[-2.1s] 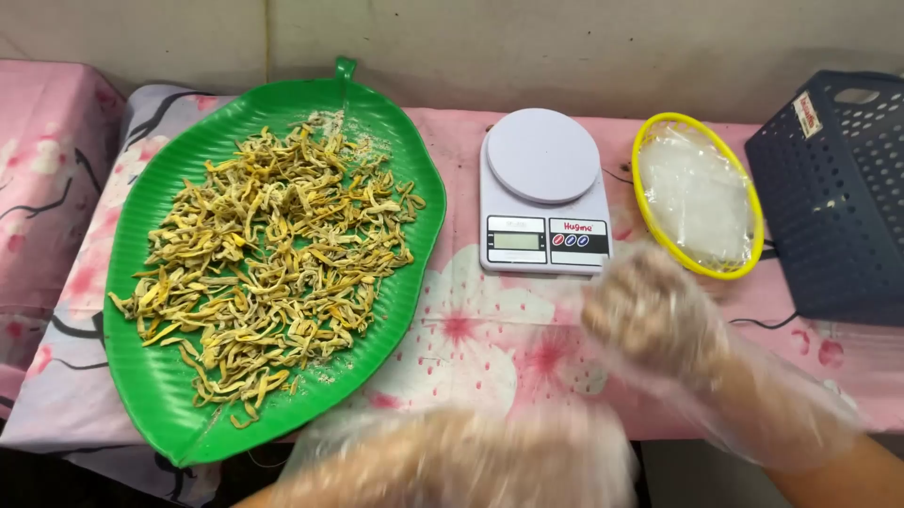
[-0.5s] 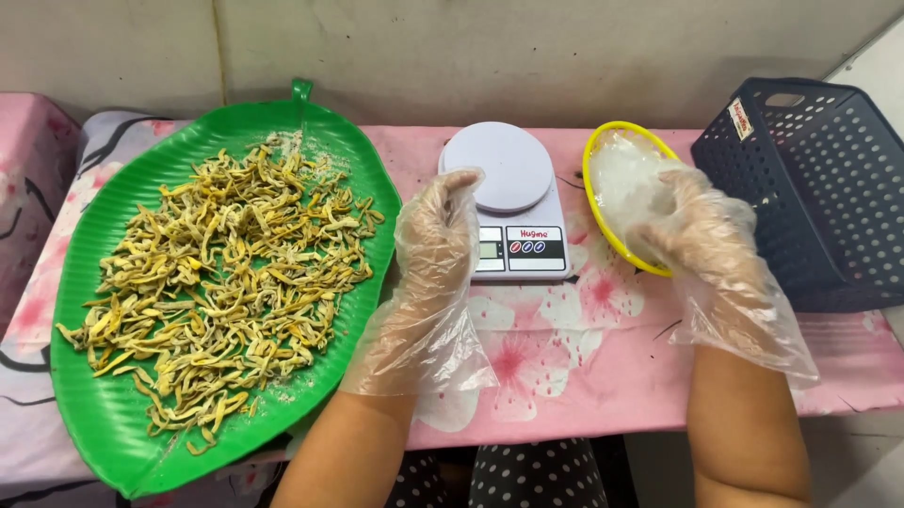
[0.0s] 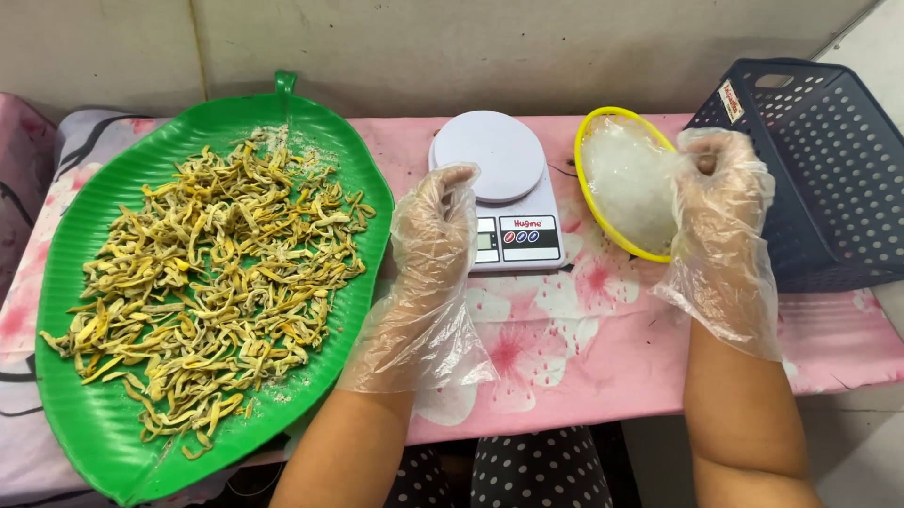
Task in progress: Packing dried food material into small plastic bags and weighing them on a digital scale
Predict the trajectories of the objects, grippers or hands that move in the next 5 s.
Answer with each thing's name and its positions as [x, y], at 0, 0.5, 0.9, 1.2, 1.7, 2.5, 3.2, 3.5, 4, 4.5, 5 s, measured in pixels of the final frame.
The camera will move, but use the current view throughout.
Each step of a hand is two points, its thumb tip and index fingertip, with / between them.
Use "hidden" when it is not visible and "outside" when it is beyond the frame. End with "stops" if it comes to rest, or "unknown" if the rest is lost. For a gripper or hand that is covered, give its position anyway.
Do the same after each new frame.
small clear plastic bag: [653, 176] [641, 129] [521, 206] [529, 247] [530, 251] [529, 247] [469, 241] [469, 236] [470, 227] [470, 219] [503, 225]
pinch of dried yellow strips: hidden hidden hidden hidden hidden hidden hidden hidden [323, 187] [339, 127] [564, 111]
left hand: [465, 190]/[468, 171] [521, 213]/[500, 176] [513, 208]/[507, 212] [520, 227]/[512, 235] [521, 218]/[514, 228] [522, 219]/[518, 231] [403, 188]/[394, 173] [403, 202]/[403, 187] [401, 210]/[412, 193] [468, 189]/[467, 195] [503, 202]/[500, 211]
right hand: [681, 172]/[689, 150] [654, 152]/[677, 147] [500, 258]/[506, 252] [527, 217]/[580, 149] [552, 222]/[569, 229] [548, 220]/[565, 239] [338, 178]/[337, 184] [343, 198]/[328, 207] [347, 185]/[324, 173] [370, 147]/[348, 127] [570, 129]/[590, 100]

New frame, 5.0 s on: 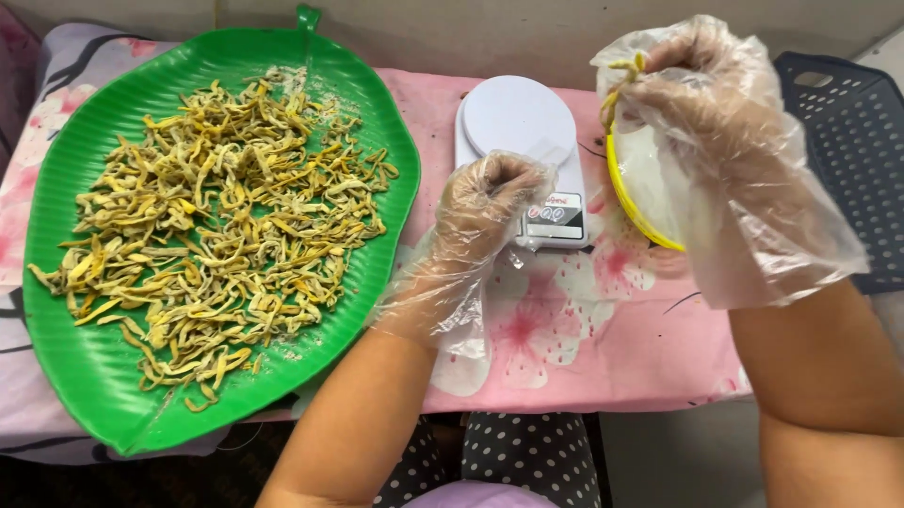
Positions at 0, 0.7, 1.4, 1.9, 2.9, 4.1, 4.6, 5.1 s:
small clear plastic bag: [537, 198] [540, 206] [536, 194] [510, 169] [491, 183] [499, 193] [483, 175] [459, 178]
pinch of dried yellow strips: [621, 80] [569, 135] [596, 117] [615, 113] [571, 145] [557, 159] [560, 149] [589, 145]
left hand: [539, 174]/[535, 183] [539, 178]/[536, 182] [529, 164]/[518, 192] [520, 148]/[503, 175] [498, 170]/[489, 182] [508, 179]/[495, 199] [482, 169]/[476, 190] [455, 163]/[459, 167]
right hand: [626, 100]/[651, 70] [571, 126]/[597, 122] [597, 124]/[634, 109] [618, 115]/[667, 100] [569, 147]/[601, 136] [562, 169]/[584, 155] [556, 159]/[583, 150] [580, 144]/[601, 135]

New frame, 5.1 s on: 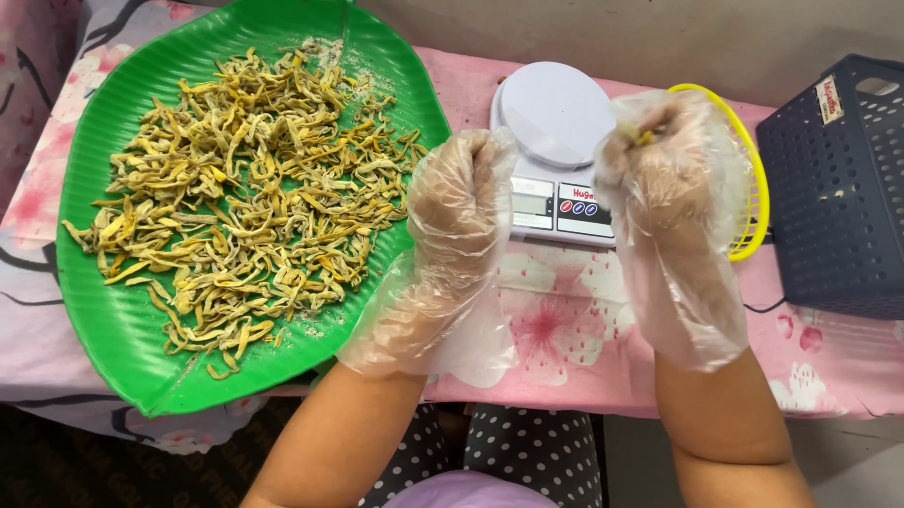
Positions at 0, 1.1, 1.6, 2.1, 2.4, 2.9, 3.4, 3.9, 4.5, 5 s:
small clear plastic bag: [499, 162] [321, 192] [354, 199] [302, 205] [300, 199] [316, 203] [318, 205] [328, 209] [329, 209] [340, 203]
pinch of dried yellow strips: [636, 137] [331, 201] [348, 220] hidden hidden hidden hidden hidden hidden hidden
pinch of dried yellow strips: hidden hidden hidden hidden hidden [376, 113] [368, 163] [369, 172] [372, 172] [350, 173]
left hand: [496, 146]/[499, 151] [301, 151]/[274, 199] [369, 219]/[357, 169] [322, 209]/[307, 191] [301, 209]/[297, 191] [327, 206]/[324, 175] [331, 212]/[330, 182] [332, 217]/[337, 186] [328, 216]/[332, 184] [342, 216]/[343, 182]
right hand: [625, 135]/[650, 127] [350, 200]/[375, 217] [359, 184]/[423, 230] [418, 93]/[399, 154] [379, 183]/[325, 140] [393, 146]/[400, 138] [401, 175]/[409, 168] [402, 173]/[397, 169] [410, 174]/[406, 172] [381, 178]/[388, 175]

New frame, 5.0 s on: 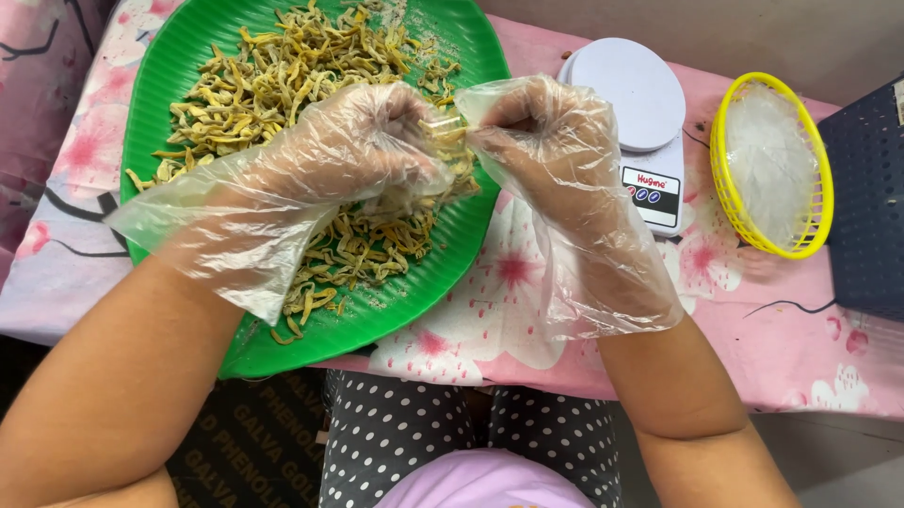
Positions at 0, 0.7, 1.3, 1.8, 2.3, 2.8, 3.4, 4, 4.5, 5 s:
small clear plastic bag: [431, 162] [429, 134] [431, 122] [433, 140] [370, 74] [382, 58] [462, 107] [478, 115] [508, 159] [502, 163]
green leaf-shaped tray of dried strips: [314, 169] [314, 169] [314, 169] [314, 169] [325, 161] [361, 168] stops
left hand: [430, 176]/[432, 140] [441, 119]/[435, 96] [437, 59]/[428, 72] [445, 101]/[421, 98] [346, 1]/[350, 42] outside/[354, 21] [453, 54]/[447, 84] [457, 66]/[458, 89] [494, 103]/[495, 141] [487, 108]/[485, 138]
right hand: [480, 138]/[490, 136] [451, 140]/[466, 100] [456, 137]/[475, 78] [511, 141]/[508, 97] [466, 233]/[445, 236] [504, 259]/[488, 251] [674, 135]/[658, 103] [566, 61]/[557, 67] [687, 188]/[687, 174] [671, 239]/[641, 207]

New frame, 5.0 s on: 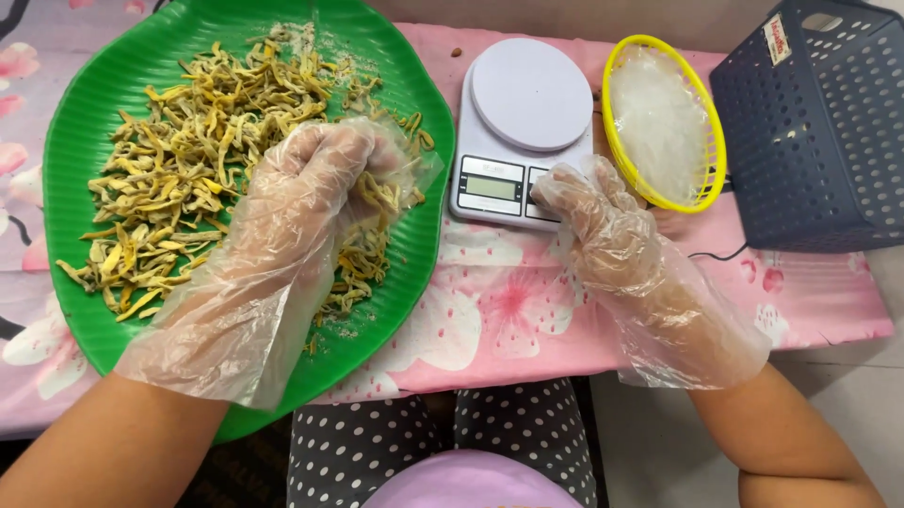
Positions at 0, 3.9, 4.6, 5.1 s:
small clear plastic bag: [391, 181] [438, 158] [458, 179] [410, 146]
left hand: [361, 132]/[369, 160] [422, 114]/[438, 125] [469, 175]/[452, 135] [428, 192]/[409, 148]

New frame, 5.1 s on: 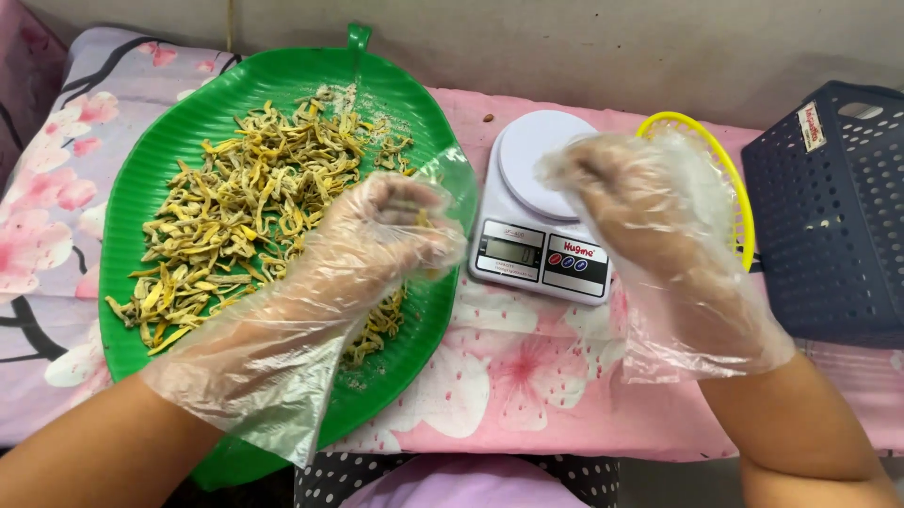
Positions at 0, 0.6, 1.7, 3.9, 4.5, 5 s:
small clear plastic bag: [438, 205] [373, 213] [377, 219] [382, 204] [369, 177] [461, 191]
pinch of dried yellow strips: hidden hidden [417, 143] [388, 194] hidden hidden
left hand: [450, 251]/[436, 206] [339, 190]/[362, 189] [335, 185]/[366, 190] [348, 168]/[378, 162] [336, 146]/[366, 145] [479, 219]/[443, 179]
right hand: [557, 168]/[555, 172] [412, 212]/[428, 209] [421, 158]/[432, 166] [414, 213]/[404, 201] [396, 169]/[394, 171] [470, 157]/[497, 174]

